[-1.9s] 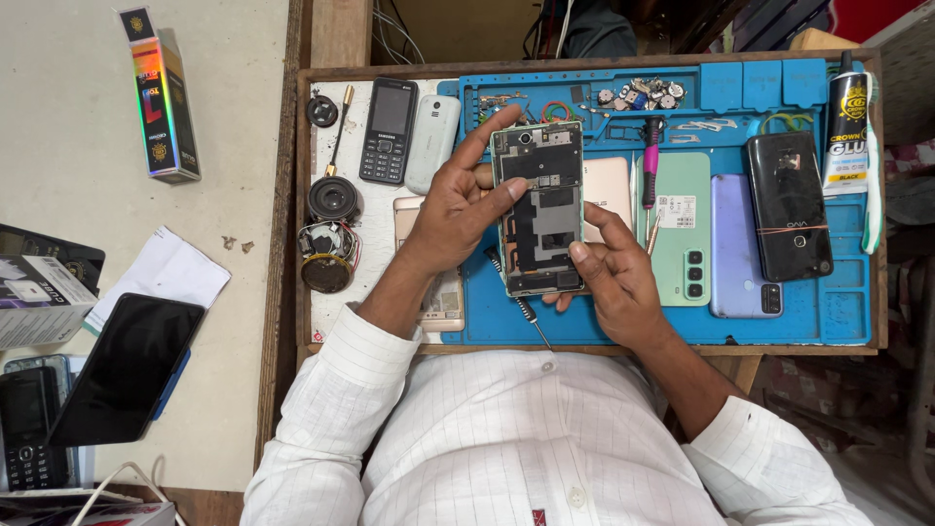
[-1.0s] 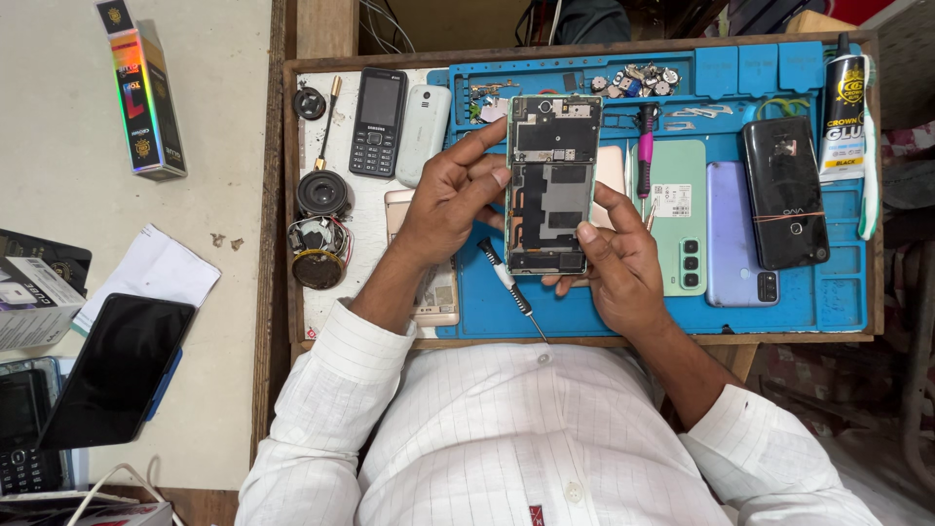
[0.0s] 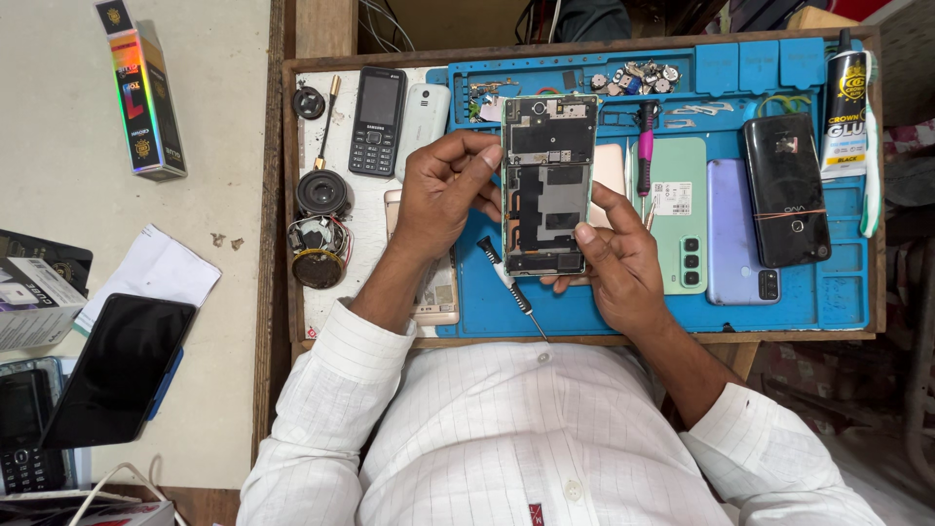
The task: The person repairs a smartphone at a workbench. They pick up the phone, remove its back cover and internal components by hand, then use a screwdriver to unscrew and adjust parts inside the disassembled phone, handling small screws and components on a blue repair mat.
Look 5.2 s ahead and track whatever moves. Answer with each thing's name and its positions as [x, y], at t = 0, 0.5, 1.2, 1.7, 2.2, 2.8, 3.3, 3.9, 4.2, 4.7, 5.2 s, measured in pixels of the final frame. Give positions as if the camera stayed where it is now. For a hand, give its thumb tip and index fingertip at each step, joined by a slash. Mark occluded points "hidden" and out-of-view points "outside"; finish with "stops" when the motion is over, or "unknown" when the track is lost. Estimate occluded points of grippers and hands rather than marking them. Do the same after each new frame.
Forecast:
left hand: [494, 152]/[509, 148] [497, 159]/[509, 154] [496, 167]/[502, 168] [497, 165]/[504, 163] [495, 167]/[495, 172] [494, 156]/[495, 161] [492, 153]/[495, 158] [492, 150]/[497, 154] stops

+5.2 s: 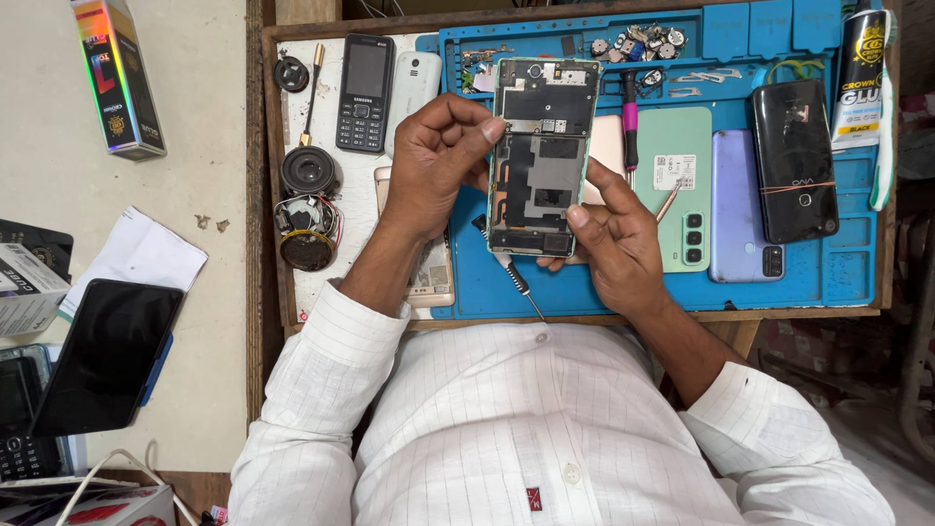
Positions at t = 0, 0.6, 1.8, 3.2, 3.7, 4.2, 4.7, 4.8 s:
left hand: [496, 127]/[496, 124] [528, 160]/[505, 116] [516, 167]/[514, 91] [514, 170]/[512, 128] [524, 168]/[523, 122] [522, 171]/[523, 140] stops
right hand: [579, 213]/[574, 156] [559, 225]/[569, 160] stops

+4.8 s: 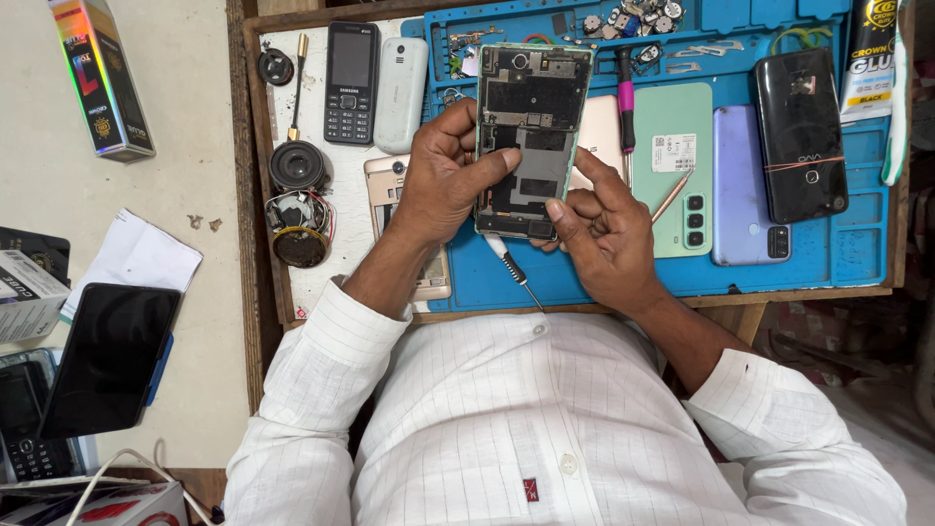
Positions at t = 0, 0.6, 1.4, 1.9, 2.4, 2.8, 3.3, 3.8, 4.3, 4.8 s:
opened smartphone with green frame and exposed internals: [529, 142] [526, 144] [529, 146] [529, 141] [523, 156] [523, 155] [522, 157] [509, 137] [523, 125] [520, 122]
left hand: [513, 156]/[514, 129] [510, 154]/[510, 126] [497, 135]/[513, 133] [509, 149]/[514, 128] [506, 163]/[509, 139] [513, 162]/[510, 141] [519, 159]/[515, 136] [505, 138]/[502, 111] [488, 113]/[502, 111] [510, 132]/[463, 49]

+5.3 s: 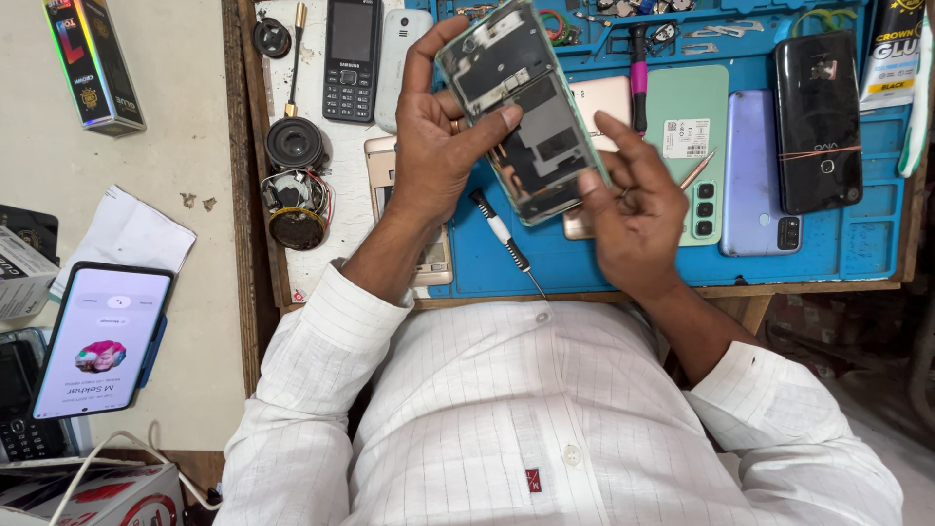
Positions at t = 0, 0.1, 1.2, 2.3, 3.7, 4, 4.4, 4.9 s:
opened smartphone with green frame and exposed internals: [522, 113] [528, 116] [559, 119] [511, 200] [498, 213] [502, 198] [506, 208] [506, 211]
large black touchscreen smartphone: [102, 340] [102, 340] [102, 340] [102, 340] [102, 340] [108, 372] [115, 373] [201, 372]
left hand: [516, 115]/[467, 25] [526, 117]/[479, 25] [585, 98]/outside outside [144, 168]/[126, 159] [149, 265]/[117, 271] [164, 273]/[165, 285] [246, 239]/[271, 255]
right hand: [591, 184]/[607, 126] [605, 171]/[626, 117] [593, 164]/[621, 89] [550, 231]/[553, 170] [550, 235]/[553, 193] [544, 241]/[549, 202] [526, 249]/[528, 209] [516, 256]/[502, 208]

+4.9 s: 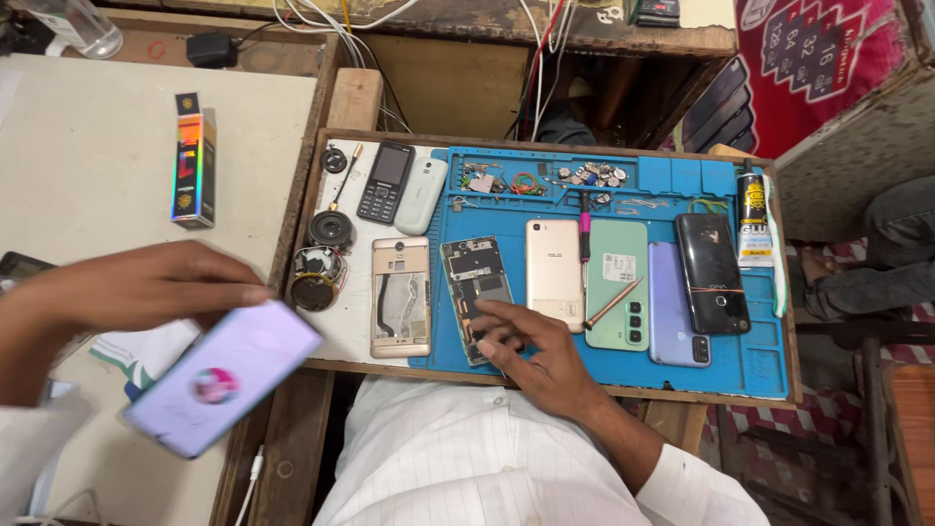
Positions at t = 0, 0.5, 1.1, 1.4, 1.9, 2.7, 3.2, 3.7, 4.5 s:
large black touchscreen smartphone: [224, 377] [427, 344] [368, 402] [372, 401] [378, 415] hidden hidden hidden hidden
left hand: [267, 297]/[279, 317] [501, 323]/[472, 335] [393, 399]/[435, 340] [403, 477]/[416, 351] [421, 479]/[431, 374] [418, 310]/[412, 275] [418, 296]/[417, 261] [464, 275]/[452, 247] [443, 197]/[431, 209]
right hand: [486, 347]/[479, 306] [508, 351]/[498, 346] [480, 397]/[465, 369] [486, 407]/[467, 363] [470, 417]/[465, 346] outside unknown

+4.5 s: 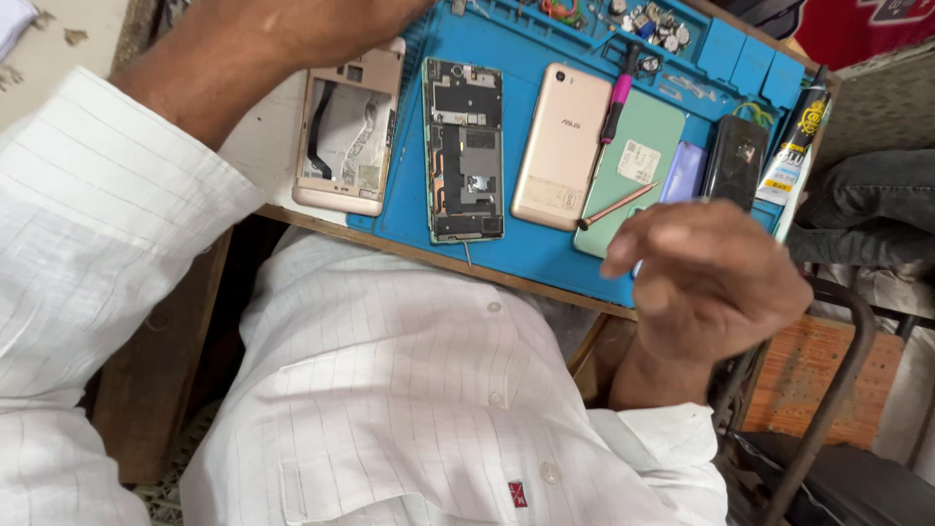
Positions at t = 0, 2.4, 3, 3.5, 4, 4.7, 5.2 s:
left hand: outside/[415, 8] [426, 25]/outside [428, 13]/outside outside outside [422, 22]/outside [384, 88]/[360, 44]
right hand: [639, 301]/[658, 242] outside outside [847, 520]/outside [511, 226]/[511, 206] [490, 231]/[493, 203] [441, 255]/[454, 200]

